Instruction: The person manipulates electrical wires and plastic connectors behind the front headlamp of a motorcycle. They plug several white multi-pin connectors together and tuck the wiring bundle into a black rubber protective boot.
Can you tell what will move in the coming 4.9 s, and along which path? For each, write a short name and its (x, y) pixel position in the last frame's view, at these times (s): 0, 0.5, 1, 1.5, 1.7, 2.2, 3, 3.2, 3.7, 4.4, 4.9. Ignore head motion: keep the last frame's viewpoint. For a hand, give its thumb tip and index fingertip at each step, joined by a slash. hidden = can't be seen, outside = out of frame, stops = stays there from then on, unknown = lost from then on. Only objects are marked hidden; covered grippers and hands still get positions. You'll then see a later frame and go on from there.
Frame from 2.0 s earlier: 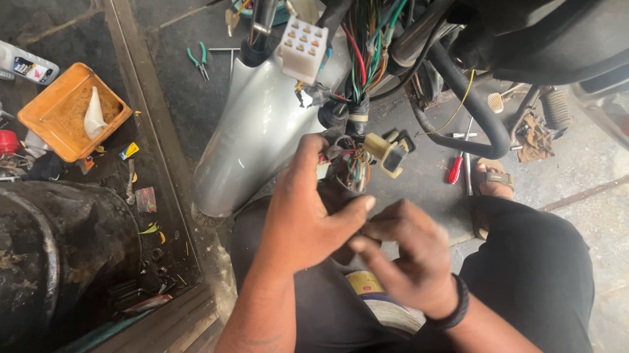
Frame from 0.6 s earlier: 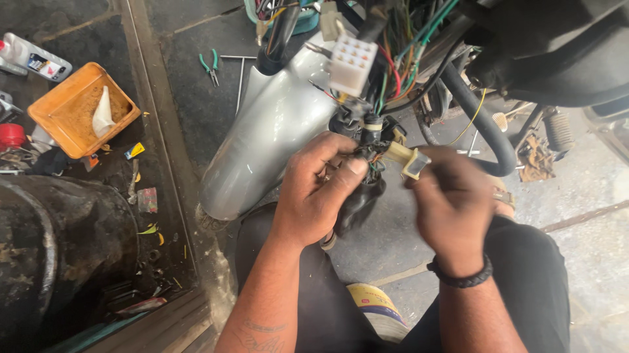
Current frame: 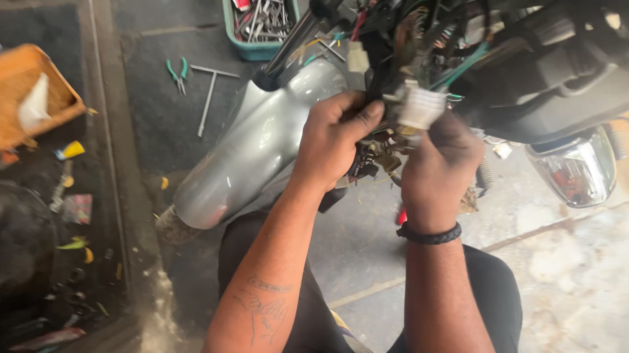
multicolored wiring harness: (398, 103) (400, 106) (420, 106) (419, 110) (417, 106) (422, 100) (420, 98) (421, 99) (419, 100) (412, 110) (416, 109)
white nine-pin connector: (421, 107) (422, 128) (392, 132) (370, 132) (365, 127) (369, 129) (373, 130) (377, 130) (375, 125) (345, 133) (338, 142)
black rubber boot: (332, 198) (334, 201) (337, 204) (340, 207) (346, 206) hidden hidden hidden hidden hidden hidden
left hand: (381, 110)/(385, 108) (364, 100)/(370, 109) (378, 132)/(382, 116) (369, 137)/(374, 130) (357, 147)/(386, 128) (386, 143)/(389, 138) (373, 132)/(389, 114) (384, 137)/(398, 122) (406, 128)/(403, 114) (399, 139)/(392, 122) (405, 144)/(400, 134)
right hand: (409, 112)/(407, 109) (406, 135)/(398, 120) (429, 135)/(412, 141) (440, 136)/(419, 132) (440, 133)/(425, 134) (430, 130)/(423, 129) (418, 126)/(427, 108) (420, 129)/(430, 111) (431, 137)/(431, 129) (429, 137)/(428, 142) (426, 137)/(430, 131)

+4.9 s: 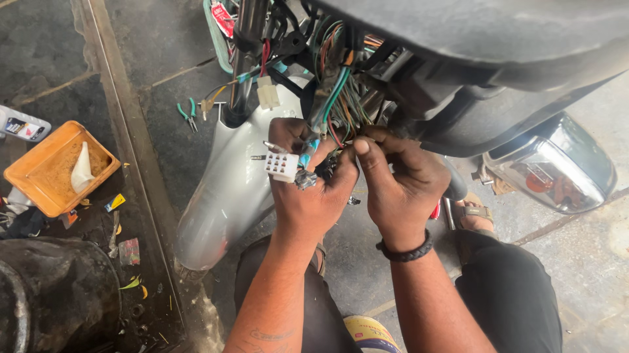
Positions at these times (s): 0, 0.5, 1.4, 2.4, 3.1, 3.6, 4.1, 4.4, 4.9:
multicolored wiring harness: (346, 116) (355, 106) (345, 98) (348, 100) (349, 97) (346, 98) (351, 91) (355, 92) (356, 97)
white nine-pin connector: (281, 166) (298, 161) (288, 149) (279, 148) (285, 143) (290, 132) (313, 133) (319, 133) (318, 138)
left hand: (346, 152)/(335, 145) (360, 149)/(349, 138) (335, 123)/(321, 118) (332, 125)/(322, 124) (332, 143)/(326, 123) (326, 126)/(322, 133) (332, 137)/(331, 135) (329, 139)/(334, 136) (334, 143)/(336, 146)
right hand: (364, 141)/(369, 133) (369, 120)/(380, 114) (358, 130)/(369, 125) (356, 145)/(378, 150) (342, 138)/(365, 141) (341, 139)/(350, 143) (348, 132)/(359, 123) (352, 140)/(349, 123) (345, 146)/(372, 138)

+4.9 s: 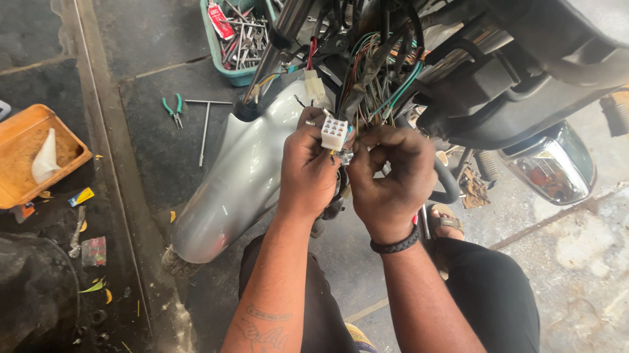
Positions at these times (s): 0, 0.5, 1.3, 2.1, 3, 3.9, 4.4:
multicolored wiring harness: (375, 96) (368, 104) (366, 103) (364, 102) (367, 107) (367, 115) (357, 116)
white nine-pin connector: (334, 133) (308, 141) (313, 137) (322, 138) (312, 145) (300, 149) (285, 151)
black rubber boot: (332, 208) (335, 201) (339, 189) (338, 190) (342, 189) hidden hidden
left hand: (350, 138)/(350, 142) (323, 134)/(332, 119) (320, 140)/(333, 111) (329, 135)/(341, 115) (322, 145)/(333, 114) (310, 150)/(328, 114) (320, 141)/(322, 113)
right hand: (362, 141)/(391, 135) (350, 156)/(354, 155) (394, 144)/(406, 142) (384, 137)/(395, 134) (395, 130)/(391, 126) (397, 130)/(385, 130) (394, 139)/(397, 130)

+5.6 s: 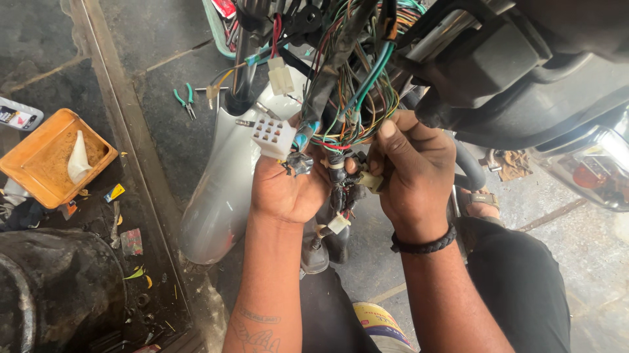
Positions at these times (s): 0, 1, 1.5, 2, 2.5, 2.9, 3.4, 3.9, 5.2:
multicolored wiring harness: (354, 108) (365, 96) (363, 102) (364, 104) (365, 111) (363, 113) (350, 107) (362, 105) (360, 98)
white nine-pin connector: (273, 137) (308, 142) (304, 151) (309, 160) (306, 165) (293, 163) (265, 124) (301, 138) (302, 123)
left hand: (284, 129)/(320, 112) (333, 139)/(331, 147) (317, 141)/(330, 125) (315, 141)/(322, 129) (323, 141)/(330, 125) (319, 143)/(328, 116) (303, 133)/(307, 102) (330, 145)/(323, 128) (328, 132)/(331, 129)
right hand: (388, 127)/(378, 125) (357, 139)/(361, 120) (340, 164)/(366, 155) (345, 172)/(379, 178) (344, 198)/(383, 188) (341, 203)/(379, 190) (352, 171)/(361, 150) (351, 150)/(363, 133) (363, 130)/(368, 128)

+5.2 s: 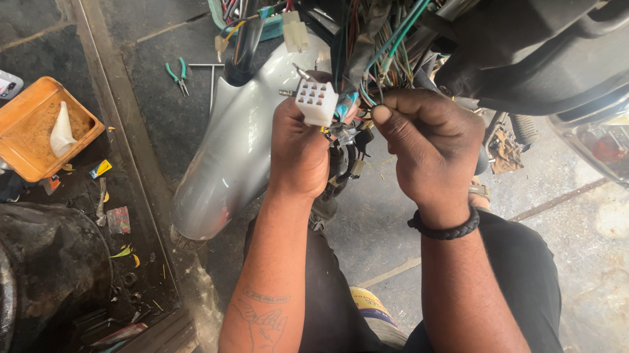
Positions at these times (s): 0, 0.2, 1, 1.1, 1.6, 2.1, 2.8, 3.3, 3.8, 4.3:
multicolored wiring harness: (378, 76) (379, 75) (381, 74) (381, 73) (382, 72) (370, 75) (346, 80) (358, 87) (357, 84) (350, 88)
white nine-pin connector: (316, 101) (319, 100) (316, 109) (320, 110) (315, 99) (279, 98) (251, 78) (283, 89) (272, 90) (266, 96)
left hand: (343, 112)/(346, 108) (338, 109)/(344, 101) (325, 118)/(337, 99) (320, 112)/(335, 99) (316, 109)/(325, 102) (377, 115)/(361, 103) (302, 104)/(328, 78) (371, 140)/(355, 112) (320, 112)/(328, 90) (313, 108)/(322, 84)
right hand: (379, 112)/(385, 110) (381, 110)/(386, 106) (393, 112)/(393, 113) (396, 112)/(394, 113) (419, 113)/(419, 105) (395, 118)/(397, 105) (393, 135)/(393, 127) (396, 118)/(385, 130) (406, 115)/(405, 126) (397, 117)/(400, 139)

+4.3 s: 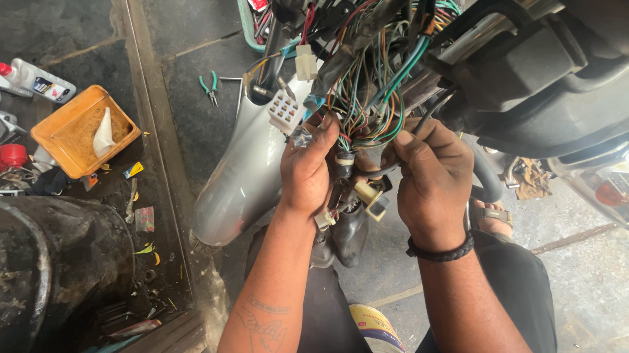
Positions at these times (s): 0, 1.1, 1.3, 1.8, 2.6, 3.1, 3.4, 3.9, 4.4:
multicolored wiring harness: (362, 108) (353, 98) (354, 96) (357, 99) (355, 105) (353, 106) (354, 103) (350, 106) (347, 107)
white nine-pin connector: (285, 112) (294, 79) (298, 91) stops
black rubber boot: (349, 237) (351, 237) (345, 231) (332, 221) (348, 239) (352, 245) (352, 245) (342, 244) (344, 244)
black relay with cream plug: (371, 199) (386, 179) (374, 177) (372, 207) (403, 186) (404, 151) (406, 152) (430, 171) (371, 187)
left hand: (327, 124)/(336, 103) (335, 136)/(334, 97) (387, 198)/(330, 126) (278, 127)/(312, 136) (294, 122)/(329, 139) (305, 128)/(333, 134) (305, 127)/(333, 134) (306, 125)/(335, 132) (307, 122)/(335, 131)
right hand: (404, 135)/(407, 156) (370, 207)/(388, 194) (367, 213)/(383, 195) (356, 228)/(363, 180) (390, 206)/(383, 171) (383, 161)/(399, 140) (384, 166)/(403, 141) (461, 164)/(437, 146) (427, 171)/(439, 158)

